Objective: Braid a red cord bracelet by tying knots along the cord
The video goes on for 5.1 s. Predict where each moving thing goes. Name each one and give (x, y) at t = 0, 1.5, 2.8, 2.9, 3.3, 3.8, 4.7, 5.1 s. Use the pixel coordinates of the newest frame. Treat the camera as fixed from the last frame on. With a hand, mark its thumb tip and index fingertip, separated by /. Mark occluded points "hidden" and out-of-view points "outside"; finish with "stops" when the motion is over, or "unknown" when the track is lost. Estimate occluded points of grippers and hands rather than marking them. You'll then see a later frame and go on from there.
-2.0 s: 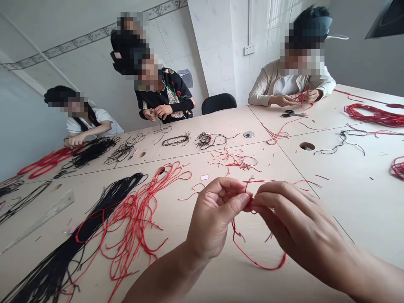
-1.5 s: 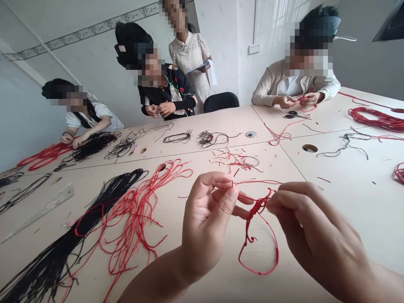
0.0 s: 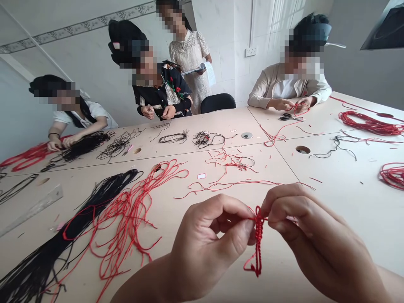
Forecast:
red braided cord bracelet: (258, 234) (266, 231) (265, 227) (262, 221) (261, 218) (267, 227) (253, 214) (252, 219)
left hand: (255, 220)/(261, 225) (256, 224)/(255, 230) (260, 218)/(256, 233) (257, 218)/(255, 230) (260, 216)/(256, 228) (256, 215)/(254, 215) (256, 213)/(257, 216) (252, 217)/(258, 216)
right hand: (276, 214)/(276, 231) (276, 217)/(269, 223) (259, 217)/(261, 224) (256, 230)/(259, 231) (255, 217)/(262, 221) (261, 205)/(265, 221) (255, 208)/(259, 219) (261, 213)/(259, 222)

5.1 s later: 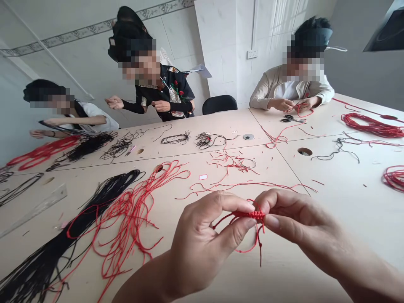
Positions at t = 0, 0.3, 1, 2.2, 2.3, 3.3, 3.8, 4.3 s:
red braided cord bracelet: (254, 221) (255, 222) (255, 222) (260, 227) (259, 227) (269, 230) (263, 232) (259, 223)
left hand: (253, 219)/(259, 217) (245, 217)/(257, 213) (249, 223)/(260, 217) (256, 225)/(267, 226) (257, 227)/(270, 227) (280, 262)/(265, 222) (263, 228)/(259, 237) (254, 206)/(252, 215)
right hand: (262, 214)/(260, 223) (262, 211)/(260, 222) (259, 223)/(265, 231) (258, 213)/(256, 231) (257, 210)/(260, 225) (264, 208)/(267, 222) (259, 213)/(266, 231) (252, 207)/(260, 223)

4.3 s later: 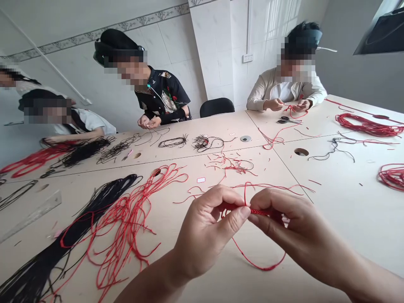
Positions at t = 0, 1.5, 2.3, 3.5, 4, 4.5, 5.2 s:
red braided cord bracelet: (256, 226) (255, 236) (254, 234) (250, 233) (267, 247) (276, 253) (278, 253)
pink thread snips: (285, 220) hidden hidden (337, 213) (295, 248) (287, 242) (290, 243)
left hand: (250, 209)/(248, 217) (257, 214)/(245, 215) (254, 214)/(248, 214) (258, 215)/(246, 200) (281, 240)/(262, 218) (291, 250)/(270, 227) (289, 248)/(272, 228)
right hand: (248, 209)/(257, 225) (249, 225)/(254, 231) (248, 219)/(256, 225) (330, 223)/(308, 214) (282, 248)/(272, 239) (288, 250)/(277, 247) (290, 251)/(280, 250)

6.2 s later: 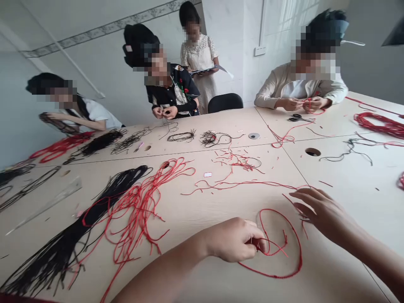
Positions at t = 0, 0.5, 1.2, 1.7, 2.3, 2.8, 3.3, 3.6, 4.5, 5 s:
red braided cord bracelet: (275, 244) (254, 242) (254, 242) (254, 242) (254, 242) (254, 242) (254, 242) (255, 239) (283, 257) (273, 251)
bunch of loose red cords: (142, 205) (143, 195) hidden (249, 140) (316, 133) stops
left hand: (252, 252)/(264, 260) (176, 172)/(174, 169) (227, 134)/(224, 136) (230, 203)/(222, 202) (202, 200)/(201, 203) (169, 201)/(165, 192) (176, 198)/(174, 190) (190, 203)/(192, 196) (272, 245)/(269, 242) (266, 246)/(270, 249)
right hand: (293, 201)/(288, 198) (258, 197)/(254, 191) (236, 173)/(233, 138) unknown

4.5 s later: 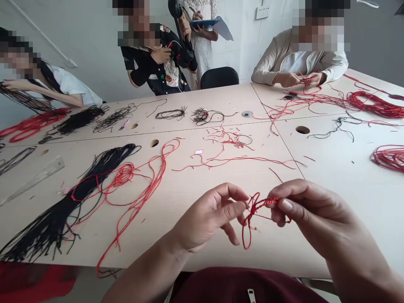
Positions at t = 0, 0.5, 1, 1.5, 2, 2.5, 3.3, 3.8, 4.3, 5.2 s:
red braided cord bracelet: (259, 212) (251, 210) (252, 213) (256, 213) (255, 210) (255, 211) (261, 224) (260, 225) (250, 226) (254, 241)
pink thread snips: (302, 189) (302, 189) (302, 189) (302, 189) (302, 189) (302, 189) (302, 189) (295, 200) (286, 216) (269, 231)
left hand: (251, 205)/(249, 204) (246, 207)/(249, 209) (254, 209)/(254, 219) (256, 210)/(258, 215) (248, 213)/(249, 212) (244, 211)/(256, 219) (256, 212)/(252, 215) (248, 211)/(252, 227) (247, 221)/(233, 177) (257, 237)/(264, 212)
right hand: (275, 202)/(271, 202) (270, 207)/(264, 204) (254, 208)/(255, 220) (254, 201)/(252, 209) (258, 196)/(259, 206) (261, 205)/(262, 210) (256, 201)/(255, 213) unknown

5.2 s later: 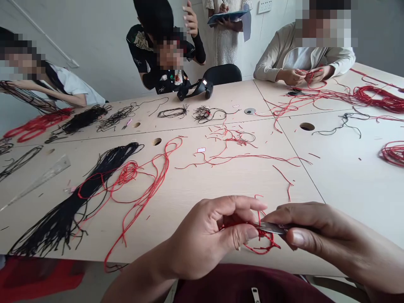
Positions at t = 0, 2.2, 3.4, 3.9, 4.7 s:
red braided cord bracelet: (260, 237) hidden (276, 205) (249, 191) (235, 200)
pink thread snips: (275, 228) (307, 187) stops
left hand: (262, 234)/(270, 209) (239, 191)/(238, 183) (254, 188)/(240, 211) (212, 172)/(207, 196) (221, 187)/(212, 208)

